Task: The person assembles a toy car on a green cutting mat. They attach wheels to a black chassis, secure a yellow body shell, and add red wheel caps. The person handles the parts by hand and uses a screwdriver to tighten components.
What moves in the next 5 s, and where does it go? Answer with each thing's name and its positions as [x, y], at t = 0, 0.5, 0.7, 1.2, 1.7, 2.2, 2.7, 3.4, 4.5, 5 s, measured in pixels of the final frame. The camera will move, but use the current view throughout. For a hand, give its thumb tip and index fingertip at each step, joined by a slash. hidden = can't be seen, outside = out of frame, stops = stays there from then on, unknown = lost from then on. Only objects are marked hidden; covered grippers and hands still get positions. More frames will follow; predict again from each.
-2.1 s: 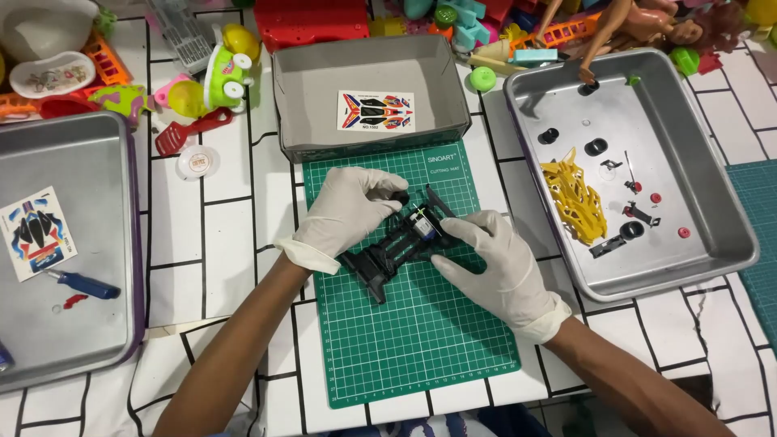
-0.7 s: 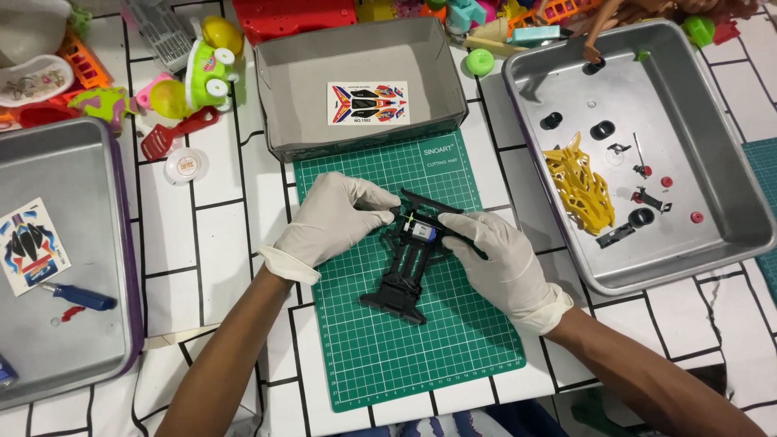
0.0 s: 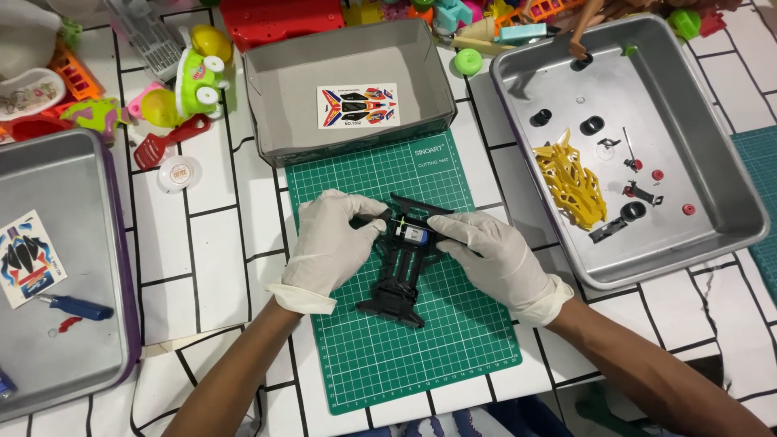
black toy car chassis: [403, 261] [402, 261] [400, 249] [396, 264] [395, 269] [397, 266] [377, 260] [380, 248] stops
black toy wheel: [381, 218] [381, 218] [385, 222] [397, 227] [411, 233] [425, 239] [412, 232] stops
black toy wheel with tire: [591, 125] [591, 125] [591, 125] [591, 125] [591, 125] [591, 125] [591, 125] [591, 125] [585, 92] [410, 255]
left hand: [379, 231]/[384, 212] [382, 228]/[386, 213] [426, 267]/[370, 194] [389, 300]/[396, 222] [386, 302]/[385, 257] [387, 319]/[384, 236] [353, 294]/[350, 241] [362, 296]/[349, 233] [351, 273]/[339, 245] [406, 266]/[404, 248]
right hand: [441, 244]/[435, 221] [440, 244]/[432, 220] [439, 259]/[431, 227] [426, 315]/[414, 219] [417, 303]/[412, 233] [437, 330]/[442, 196] [660, 161]/[644, 158] [659, 132]/[645, 141] [589, 101]/[594, 79] [407, 267]/[413, 232]

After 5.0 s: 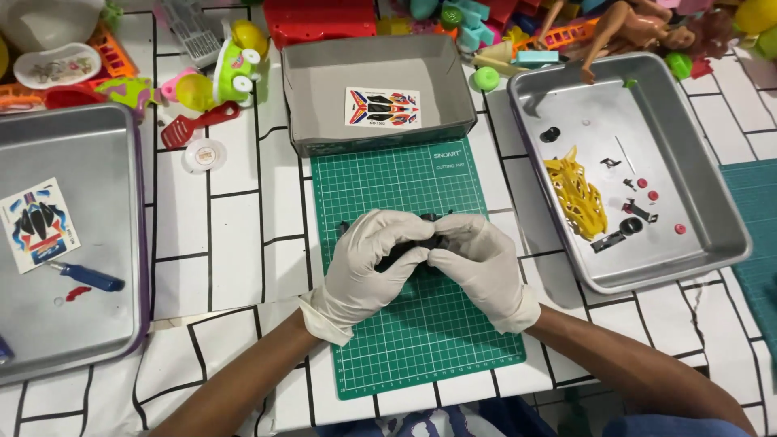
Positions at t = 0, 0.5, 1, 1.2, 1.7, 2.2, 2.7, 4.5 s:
black toy wheel with tire: [432, 242] [427, 256] [427, 261] [428, 263] [437, 264] [441, 264] [431, 267] [614, 179]
left hand: [434, 246]/[436, 227] [436, 251]/[425, 241] [427, 252]/[424, 235] [433, 255]/[426, 232] [421, 257]/[443, 243] [424, 257]/[417, 216] [434, 269]/[428, 234] [387, 258]/[383, 244]
right hand: [429, 251]/[436, 221] [427, 261]/[439, 237] [430, 257]/[436, 236] [430, 260]/[433, 240] [431, 267]/[445, 249] [436, 264]/[447, 239] [434, 267]/[435, 239] [631, 224]/[630, 213]

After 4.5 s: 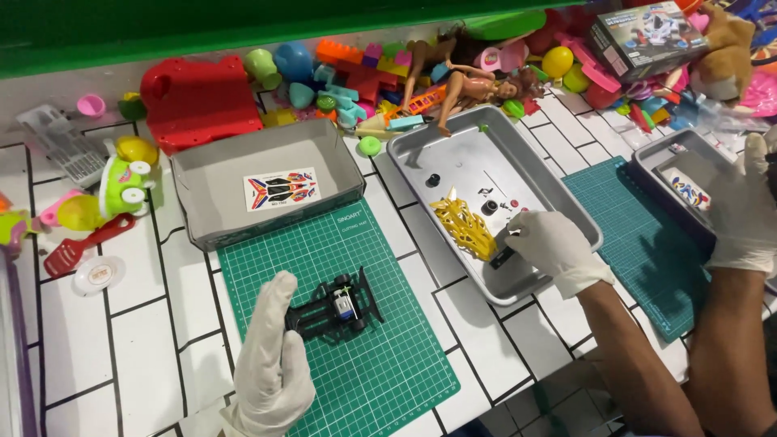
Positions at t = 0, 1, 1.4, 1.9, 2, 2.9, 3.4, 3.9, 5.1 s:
left hand: [292, 331]/[263, 325] [324, 402]/[253, 308] [322, 364]/[272, 307] [336, 312]/[331, 297] [332, 317]/[330, 303] [339, 320]/[333, 309] [346, 324]/[335, 311] [340, 319]/[330, 299] [345, 325]/[331, 305]
right hand: [509, 239]/[509, 230] [449, 178]/[432, 175] [434, 179]/[419, 166] [339, 317]/[335, 313] [350, 318]/[345, 313] [349, 320]/[343, 295] stops

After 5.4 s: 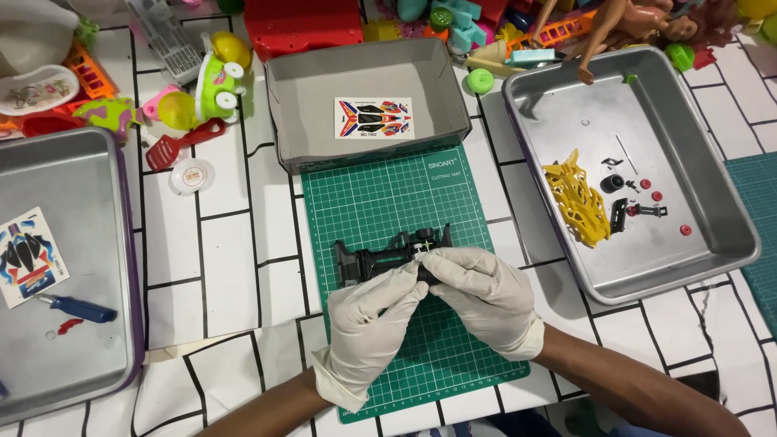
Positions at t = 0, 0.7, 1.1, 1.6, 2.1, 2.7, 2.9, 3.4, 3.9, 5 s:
black toy wheel with tire: [426, 276] [419, 272] [431, 295] [429, 300] [434, 289] [470, 255] [472, 261] [472, 261] [477, 250] [348, 209]
thin metal axle: [626, 154] [626, 154] [626, 154] [626, 154] [626, 154] [626, 154] [626, 154] [623, 153] [619, 153] [401, 234]
left hand: [424, 294]/[417, 270] [431, 290]/[421, 256] [436, 312]/[422, 288] [432, 312]/[416, 304] [429, 304]/[418, 279] [310, 380]/[309, 224] [298, 362]/[318, 227] [433, 319]/[421, 292] [481, 257]/[465, 241] [356, 209]/[358, 189]
right hand: [432, 290]/[428, 264] [440, 286]/[433, 261] [441, 307]/[430, 275] [438, 314]/[438, 290] [444, 295]/[442, 279] [466, 274]/[462, 248] [502, 265]/[494, 232] [646, 162]/[633, 165] [649, 166]/[631, 169] [422, 230]/[397, 241]

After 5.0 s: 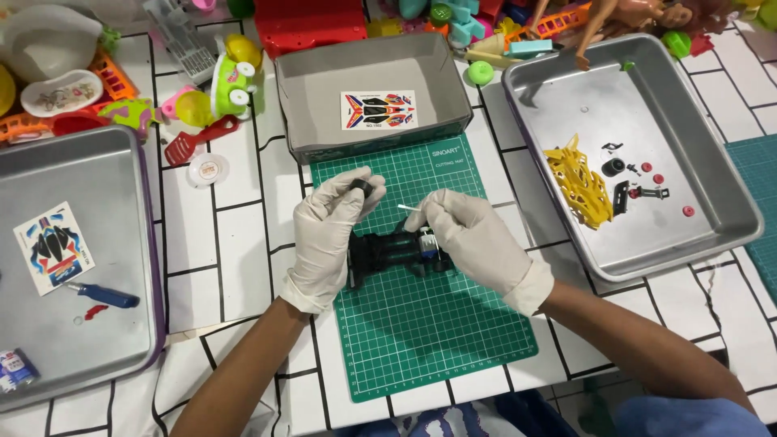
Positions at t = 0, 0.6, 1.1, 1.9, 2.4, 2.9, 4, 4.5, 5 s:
black toy wheel with tire: [361, 188] [379, 206] [363, 198] [374, 205] [379, 202] [339, 198] [416, 151] stops
thin metal axle: [412, 209] [393, 211] [389, 213] [391, 215] [392, 209] [368, 186] [390, 178] stops
flat black plastic clip: [620, 197] [620, 197] [620, 197] [620, 197] [620, 197] [620, 197] [619, 198] [651, 197] [655, 204]
left hand: [369, 188]/[370, 169] [394, 219]/[382, 191] [375, 204]/[367, 187] [386, 215]/[375, 199] [383, 207]/[376, 193] [355, 195]/[337, 214] [385, 259]/[371, 225] [386, 290]/[366, 223] [364, 290]/[365, 236]
right hand: [432, 204]/[408, 216] [408, 218]/[398, 209] [415, 219]/[396, 206] [420, 232]/[401, 222] [417, 223]/[406, 210] [609, 141]/[597, 135] [631, 200]/[631, 191] [670, 208]/[653, 206] [645, 173]/[637, 166]

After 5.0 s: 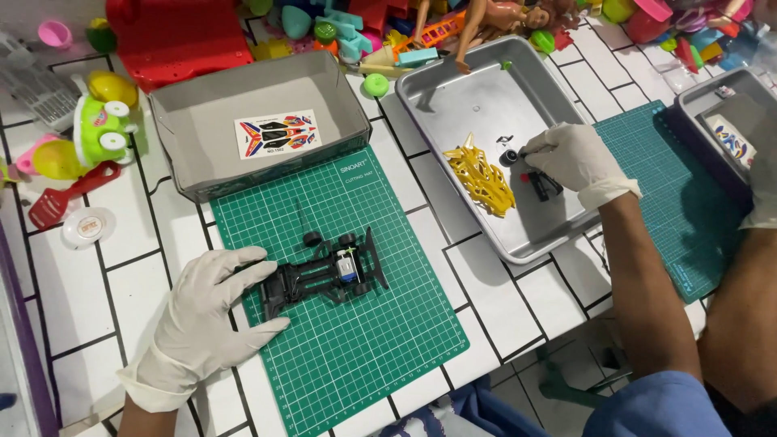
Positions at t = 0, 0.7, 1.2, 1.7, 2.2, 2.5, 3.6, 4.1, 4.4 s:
black toy car chassis: [319, 276] [334, 286] [331, 293] stops
black toy wheel: [347, 239] [369, 261] hidden hidden hidden hidden hidden hidden hidden
left hand: [285, 322]/[273, 266] [292, 313]/[293, 256] [290, 322]/[286, 255] [290, 322]/[288, 253] [292, 325]/[288, 252] [289, 325]/[286, 250] [295, 336]/[266, 242] stops
right hand: [533, 159]/[527, 153] [471, 165]/[460, 157] [312, 272]/[307, 269] [330, 267]/[337, 278] [368, 258]/[366, 266] [303, 278]/[308, 289] [297, 294]/[277, 239] [295, 296]/[283, 248] [290, 300]/[282, 241]

